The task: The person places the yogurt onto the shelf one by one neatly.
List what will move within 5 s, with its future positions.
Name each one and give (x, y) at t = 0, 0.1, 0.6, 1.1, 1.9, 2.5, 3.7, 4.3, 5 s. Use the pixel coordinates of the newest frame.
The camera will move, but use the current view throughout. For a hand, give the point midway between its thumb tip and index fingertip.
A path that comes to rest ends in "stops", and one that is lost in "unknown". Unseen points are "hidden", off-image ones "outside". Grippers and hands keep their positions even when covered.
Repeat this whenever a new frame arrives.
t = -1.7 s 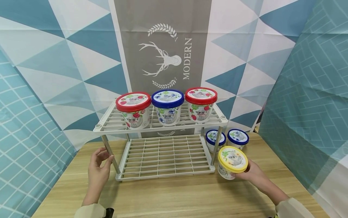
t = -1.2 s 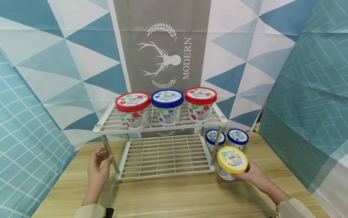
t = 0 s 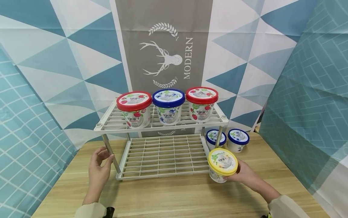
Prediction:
yogurt tub with yellow lid: (222, 165) (220, 165) (214, 163) (207, 162) (198, 161) (191, 160) (180, 159) (175, 158) (169, 157)
right hand: (223, 167) (221, 167) (214, 166) (208, 165) (198, 163) (191, 163) (179, 162) (174, 161) (168, 159)

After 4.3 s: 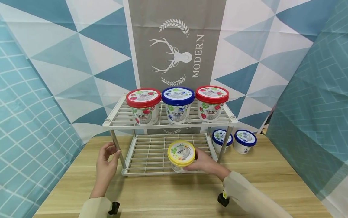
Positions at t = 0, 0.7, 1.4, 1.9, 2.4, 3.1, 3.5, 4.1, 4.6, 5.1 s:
yogurt tub with yellow lid: (181, 157) (175, 155) (170, 154) (166, 154) (163, 155) (158, 158) (154, 151) (153, 153) stops
right hand: (180, 159) (174, 158) (169, 156) (164, 156) (161, 157) (158, 157) (154, 153) (153, 154) (154, 155) (151, 158)

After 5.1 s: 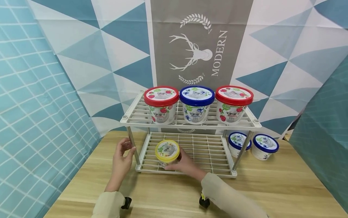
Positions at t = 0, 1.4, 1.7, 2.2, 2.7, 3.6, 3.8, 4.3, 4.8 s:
right hand: (165, 157) (167, 156) (170, 155) (187, 155) (210, 164) (271, 159) (276, 158) (276, 156) (272, 153)

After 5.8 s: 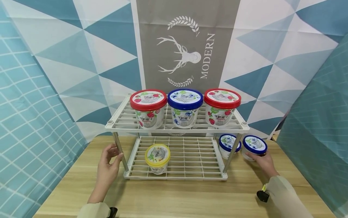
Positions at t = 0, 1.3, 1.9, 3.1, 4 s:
yogurt tub with blue lid: (254, 148) (255, 150) (258, 152) hidden (255, 168)

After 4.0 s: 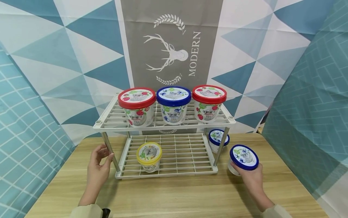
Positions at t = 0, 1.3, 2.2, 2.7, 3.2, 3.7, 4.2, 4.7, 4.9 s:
yogurt tub with blue lid: (243, 160) (233, 168) (212, 167) (203, 163) (196, 160) (190, 159) (187, 158) (185, 157) (184, 156)
right hand: (243, 163) (232, 172) (209, 170) (200, 165) (194, 163) (188, 161) (185, 160) (182, 159) (181, 158)

